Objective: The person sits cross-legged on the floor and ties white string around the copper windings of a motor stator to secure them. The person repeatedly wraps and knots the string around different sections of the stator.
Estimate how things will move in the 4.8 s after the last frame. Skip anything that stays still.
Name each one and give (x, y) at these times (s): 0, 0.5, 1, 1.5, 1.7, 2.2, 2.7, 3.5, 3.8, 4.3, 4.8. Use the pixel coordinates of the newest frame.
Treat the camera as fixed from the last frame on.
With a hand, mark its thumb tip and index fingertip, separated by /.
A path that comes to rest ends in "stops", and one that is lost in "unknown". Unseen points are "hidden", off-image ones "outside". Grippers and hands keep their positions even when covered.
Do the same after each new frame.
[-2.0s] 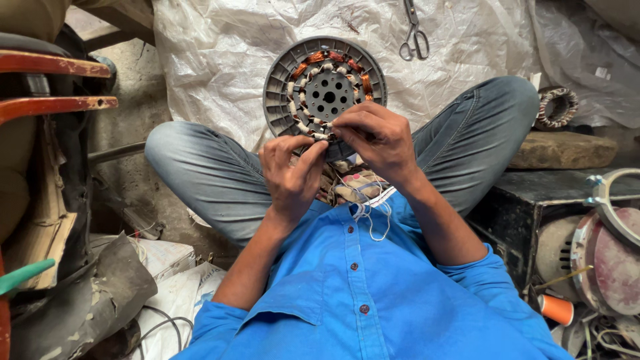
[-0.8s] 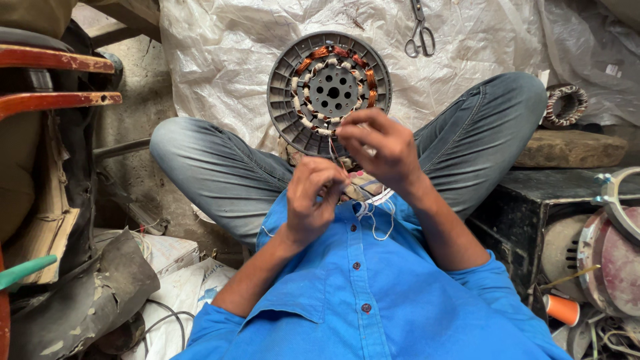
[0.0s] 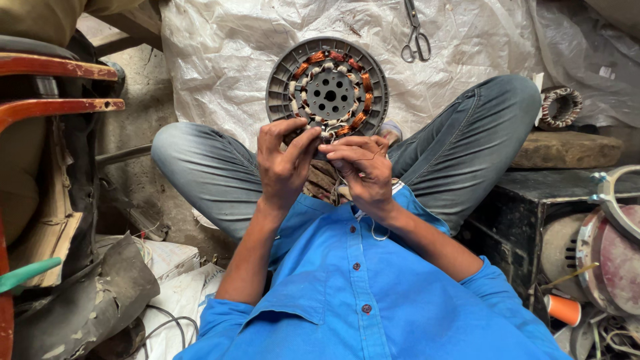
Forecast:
white string: (345, 185) (358, 205) (386, 197) (371, 203) (365, 209) (384, 198) (397, 171) (333, 178) (338, 200) (333, 161) (344, 160)
left hand: (317, 141)/(316, 126) (340, 179)/(338, 172) (337, 218)/(332, 211) (345, 226)/(338, 222) (344, 218)/(337, 210) (357, 226)/(351, 218) (338, 218)/(331, 210) (361, 235)/(363, 225) (375, 262)/(379, 252) (324, 146)/(330, 130) (318, 144)/(326, 131)
right hand: (332, 161)/(328, 157) (370, 190)/(364, 184) (577, 94)/(568, 94) (395, 178)/(385, 152) (386, 207)/(380, 205) (388, 220)/(380, 171) (527, 72)/(551, 64) (383, 145)/(384, 131) (323, 173)/(316, 167) (334, 176)/(326, 171) (362, 186)/(352, 184)

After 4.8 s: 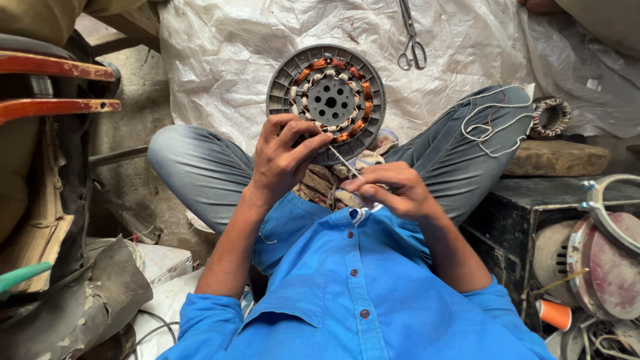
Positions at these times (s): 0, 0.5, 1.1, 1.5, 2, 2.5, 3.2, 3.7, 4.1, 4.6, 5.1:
white string: (346, 165) (358, 168) (354, 184) (348, 186) (337, 197) (309, 145) (300, 127) (269, 136) (335, 167) (300, 151) (331, 172)
left hand: (320, 149)/(328, 136) (324, 149)/(328, 137) (328, 148)/(335, 134) (318, 197)/(312, 190) (349, 225)/(341, 207) (207, 159)/(182, 143) (209, 146)/(187, 133) (123, 128)/(131, 123) (338, 182)/(335, 168) (228, 161)/(230, 164) (318, 177)/(316, 167)
right hand: (363, 191)/(354, 189) (394, 206)/(390, 203) (385, 241)/(377, 235) (420, 171)/(419, 165) (348, 205)/(348, 195) (384, 153)/(386, 146) (372, 163)/(377, 155) (383, 147)/(386, 139) (346, 171)/(346, 159) (405, 145)/(405, 135) (358, 176)/(362, 166)

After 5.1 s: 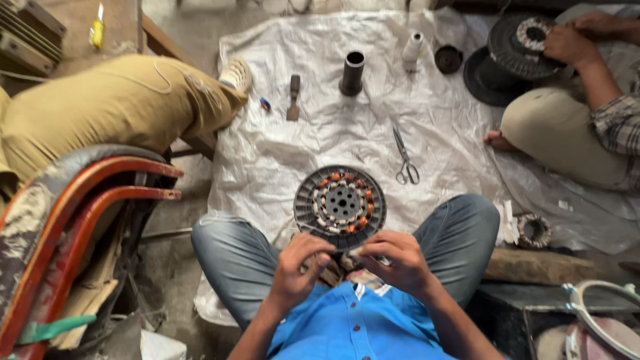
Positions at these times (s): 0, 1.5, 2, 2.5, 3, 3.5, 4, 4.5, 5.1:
white string: (340, 254) (300, 220) (311, 224) (310, 224) (312, 223) (315, 228) (335, 258) (334, 248) (390, 228)
left hand: (329, 258)/(327, 250) (348, 237)/(343, 237) (348, 238)/(343, 237) (348, 238)/(342, 238) (352, 242)/(350, 230) (359, 263)/(352, 255) (357, 274)/(359, 273) (346, 266)/(353, 266) (324, 241)/(331, 249)
right hand: (361, 259)/(365, 250) (360, 212)/(361, 210) (357, 203)/(356, 198) (355, 205)/(355, 200) (348, 214)/(348, 207) (351, 233)/(351, 214) (355, 327)/(345, 303) (358, 257)/(353, 249) (528, 194)/(524, 192)

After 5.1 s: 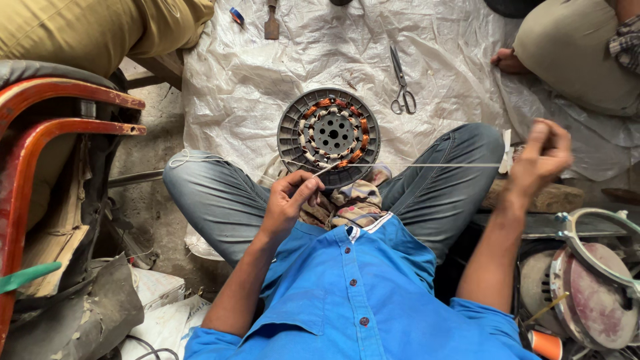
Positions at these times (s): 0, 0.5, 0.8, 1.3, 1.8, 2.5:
white string: (385, 166) (345, 187) (340, 208) (342, 189) (346, 203) (341, 207)
left hand: (314, 182)/(321, 190) (325, 186)/(331, 188) (342, 192)/(350, 196) (343, 214)/(352, 219) (359, 252)/(366, 247) (361, 232)/(370, 233)
right hand: (541, 123)/(536, 121) (356, 216)/(349, 207) (360, 276)/(346, 265) (356, 215)/(354, 211) (360, 187)/(362, 195) (374, 234)/(375, 232)

